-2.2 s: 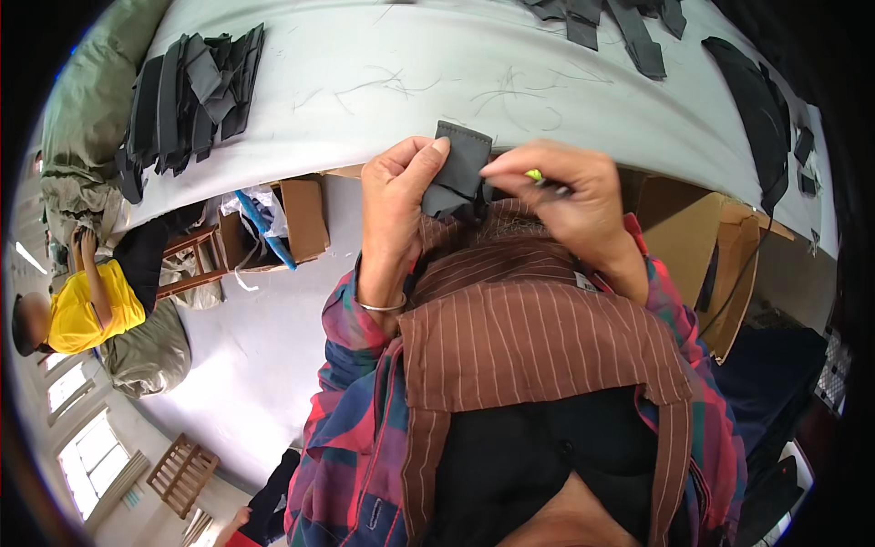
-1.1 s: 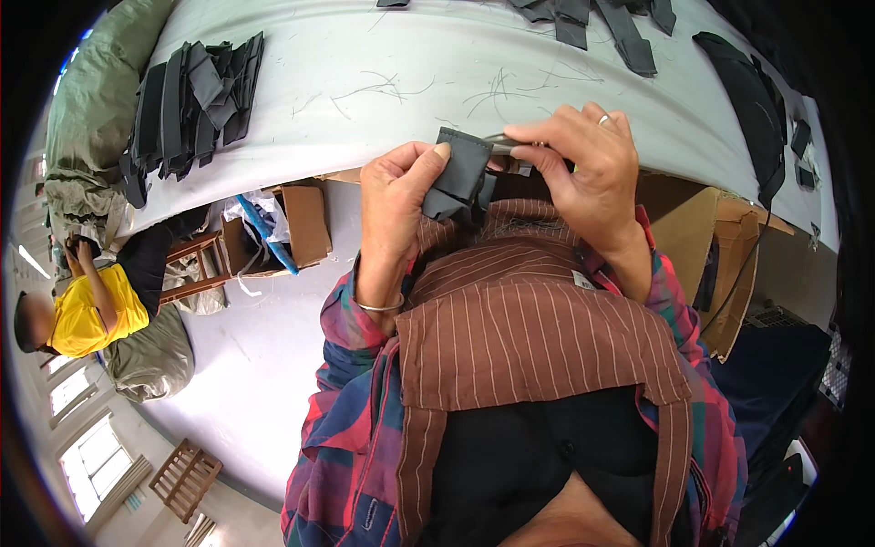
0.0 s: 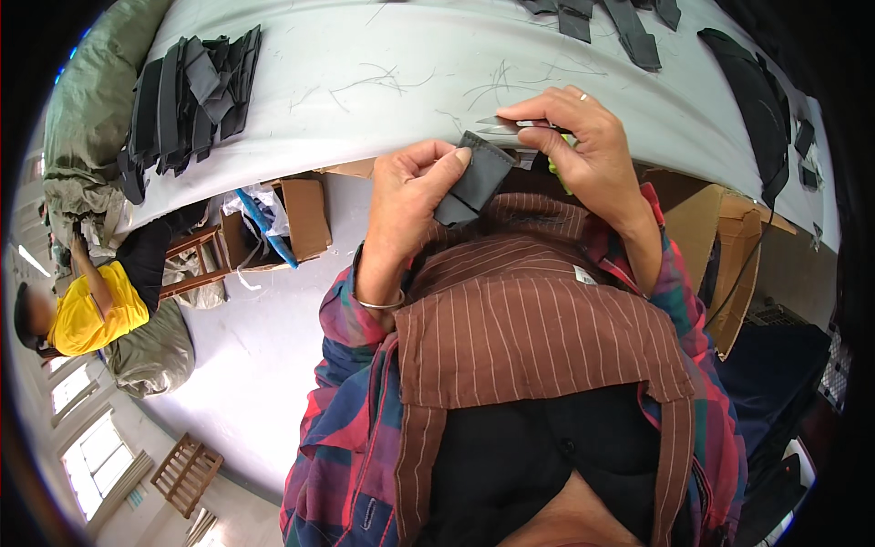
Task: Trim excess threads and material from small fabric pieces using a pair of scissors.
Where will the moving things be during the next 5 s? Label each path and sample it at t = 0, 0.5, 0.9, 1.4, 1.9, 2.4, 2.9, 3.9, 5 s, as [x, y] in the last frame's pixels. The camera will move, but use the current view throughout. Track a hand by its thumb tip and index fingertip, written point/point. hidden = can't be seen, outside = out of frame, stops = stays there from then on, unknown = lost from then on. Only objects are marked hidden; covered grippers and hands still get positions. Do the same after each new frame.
thread snips with neon green cord: [520, 127] [502, 142] [552, 87] [499, 154] [519, 131] [493, 169] [512, 127] [494, 135] [500, 118]
dark gray fabric strap: [476, 176] [477, 179] [451, 104] [438, 117] [445, 115] [436, 117] [443, 127] [458, 135] [420, 156]
left hand: [464, 151]/[468, 171] [464, 153]/[467, 173] [450, 161]/[442, 117] [454, 155]/[429, 145] [461, 152]/[435, 143] [439, 138]/[427, 121] [446, 148]/[439, 128] [462, 160]/[460, 147] [430, 191]/[425, 186]
right hand: [519, 134]/[511, 120] [519, 150]/[511, 134] [552, 100]/[535, 76] [500, 158]/[500, 147] [497, 134]/[498, 124] [487, 173]/[474, 159] [501, 135]/[502, 116] [485, 139]/[493, 132] [489, 124]/[486, 109]

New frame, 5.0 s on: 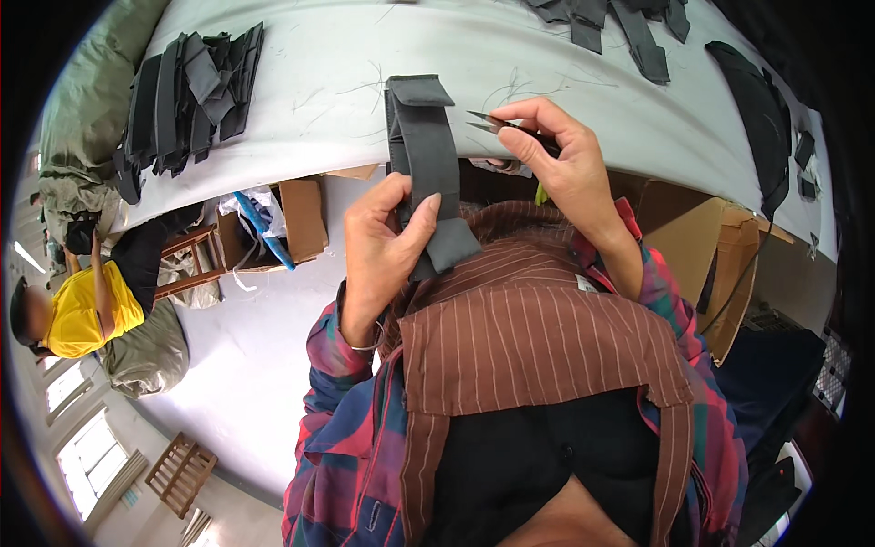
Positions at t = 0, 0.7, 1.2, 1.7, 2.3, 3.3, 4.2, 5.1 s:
thread snips with neon green cord: [511, 129] [528, 119] [536, 73] [617, 49] [574, 58] [531, 130] [518, 129] [502, 128]
dark gray fabric strap: [428, 164] [465, 156] [491, 164] [523, 146] [499, 142] [474, 96] [472, 92] [468, 90]
left hand: [438, 200]/[432, 194] [465, 203]/[473, 166] [470, 218]/[478, 187] [481, 222]/[497, 176] [467, 158]/[473, 122] [481, 95]/[465, 83] [478, 100]/[466, 87] [477, 101]/[465, 88]
right hand: [501, 134]/[497, 118] [503, 122]/[507, 133] [509, 81]/[510, 77] [575, 51]/[557, 44] [536, 68]/[521, 75] [534, 132]/[539, 126] [519, 138]/[523, 133] [507, 132]/[512, 128]

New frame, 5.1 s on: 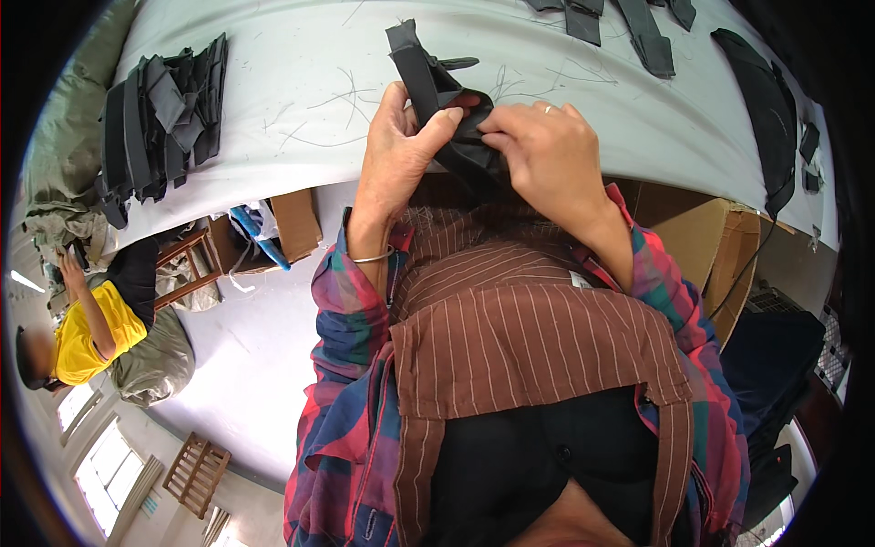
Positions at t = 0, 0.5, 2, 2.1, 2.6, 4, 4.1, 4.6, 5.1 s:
thread snips with neon green cord: [488, 133] [643, 96] [502, 106] [577, 65] [579, 87] outside outside [539, 68] [526, 114]
dark gray fabric strap: [443, 115] [444, 111] [123, 121] [117, 136] [115, 125] stops
dark gray fabric strap: hidden hidden hidden hidden outside outside outside [490, 75] [474, 117]
left hand: [459, 108]/[445, 90] [453, 111]/[440, 90] [153, 116]/[131, 118] [142, 139]/[125, 139] outside [460, 13]/outside [460, 17]/outside [505, 111]/[454, 83] [493, 148]/[446, 110]
right hand: [493, 137]/[499, 133] [623, 95]/[615, 86] [492, 116]/[481, 138] [565, 65]/[553, 99] [570, 87]/[565, 104] outside outside [533, 70]/[537, 58] [527, 114]/[528, 102]

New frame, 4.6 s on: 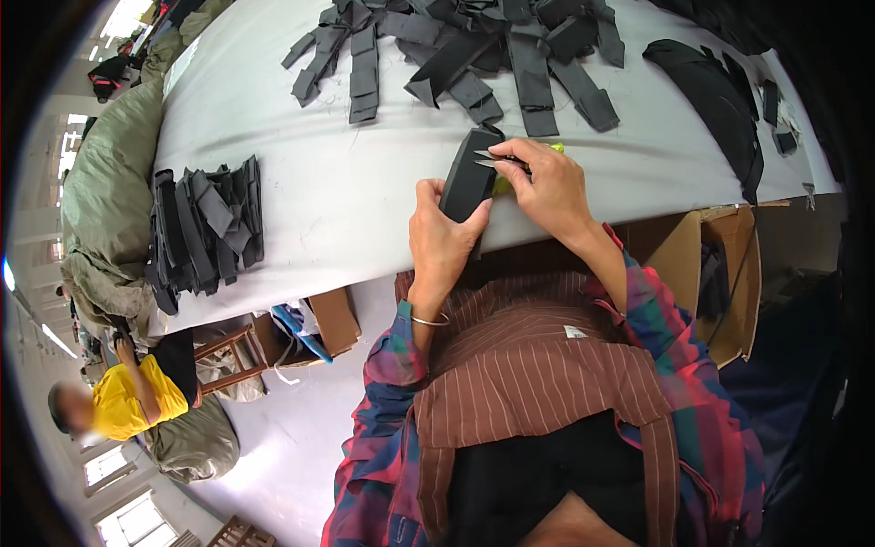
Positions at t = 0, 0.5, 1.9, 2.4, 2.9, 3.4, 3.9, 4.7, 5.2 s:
thread snips with neon green cord: [503, 161] [500, 204] [496, 213] [495, 234] [498, 242] [496, 253] [496, 261] [539, 177] [490, 224]
dark gray fabric strap: [468, 178] [461, 216] [463, 241] [454, 263] [452, 273] [448, 279] [447, 285] [444, 191] [384, 221]
left hand: [487, 204]/[445, 188] [482, 237]/[441, 214] [459, 226]/[453, 213] [457, 236]/[449, 208] [457, 246]/[456, 226] [457, 255]/[460, 232] [458, 250]/[464, 237] [456, 251]/[464, 236] [418, 229]/[411, 190]
right hand: [499, 165]/[500, 153] [501, 204]/[500, 193] [503, 217]/[497, 207] [501, 233]/[494, 226] [508, 241]/[499, 235] [505, 251]/[498, 246] [507, 258]/[500, 251] [515, 185]/[513, 184] [469, 238]/[463, 224]

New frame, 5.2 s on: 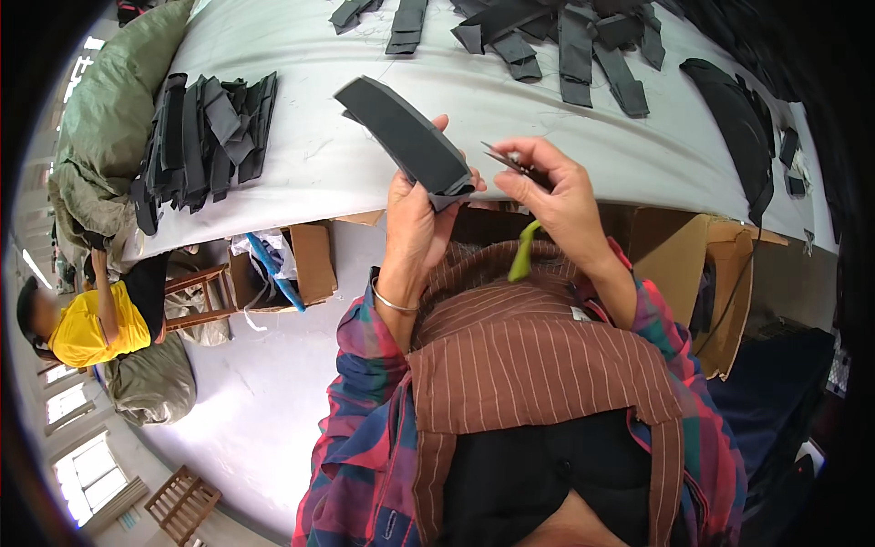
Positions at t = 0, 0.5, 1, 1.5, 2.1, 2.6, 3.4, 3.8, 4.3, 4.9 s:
thread snips with neon green cord: [517, 164] [527, 126] [507, 143] [516, 159] [556, 118] [511, 186] [510, 207] [515, 191] [512, 180] [491, 186]
dark gray fabric strap: [407, 139] [433, 156] [435, 155] [462, 183] [486, 185] [461, 198] [461, 214] [463, 213] [475, 204] [427, 152]
left hand: [441, 155]/[438, 121] [465, 177]/[460, 142] [477, 189]/[479, 172] [492, 215]/[494, 194] [466, 215]/[476, 199] [447, 191]/[450, 178] [455, 205]/[461, 192] [454, 208]/[461, 198] [467, 217]/[460, 204] [453, 222]/[443, 212]
right hand: [494, 172]/[488, 160] [522, 128]/[514, 117] [498, 149]/[491, 136] [502, 171]/[493, 158] [523, 119]/[518, 126] [507, 196]/[505, 175] [515, 218]/[504, 198] [509, 202]/[510, 188] [510, 188]/[511, 175] [474, 203]/[467, 203]

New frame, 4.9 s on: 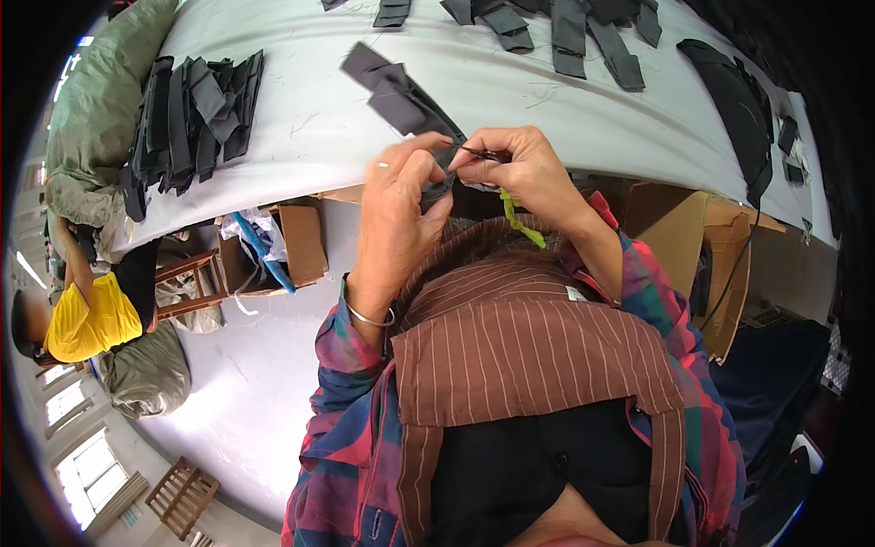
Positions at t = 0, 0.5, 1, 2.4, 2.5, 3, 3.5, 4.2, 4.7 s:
thread snips with neon green cord: [481, 155] [482, 135] [504, 139] [485, 164] [491, 161] [477, 170] [482, 160] [436, 161] [442, 157]
dark gray fabric strap: [414, 120] [434, 136] [436, 131] [445, 134] [443, 131] [443, 129] [441, 130] [446, 132] [442, 125]
left hand: [442, 193]/[431, 180] [454, 187]/[438, 180] [442, 178]/[421, 178] [444, 182]/[421, 181] [441, 185]/[421, 181] [428, 183]/[418, 181] [429, 196]/[422, 199] [430, 183]/[414, 192] [420, 185]/[412, 185]
right hand: [463, 172]/[457, 172] [462, 154]/[463, 160] [482, 144]/[479, 127] [477, 170]/[478, 152] [480, 170]/[480, 154] [478, 181]/[475, 163] [475, 164]/[478, 152] [437, 165]/[455, 161] [442, 158]/[453, 154]

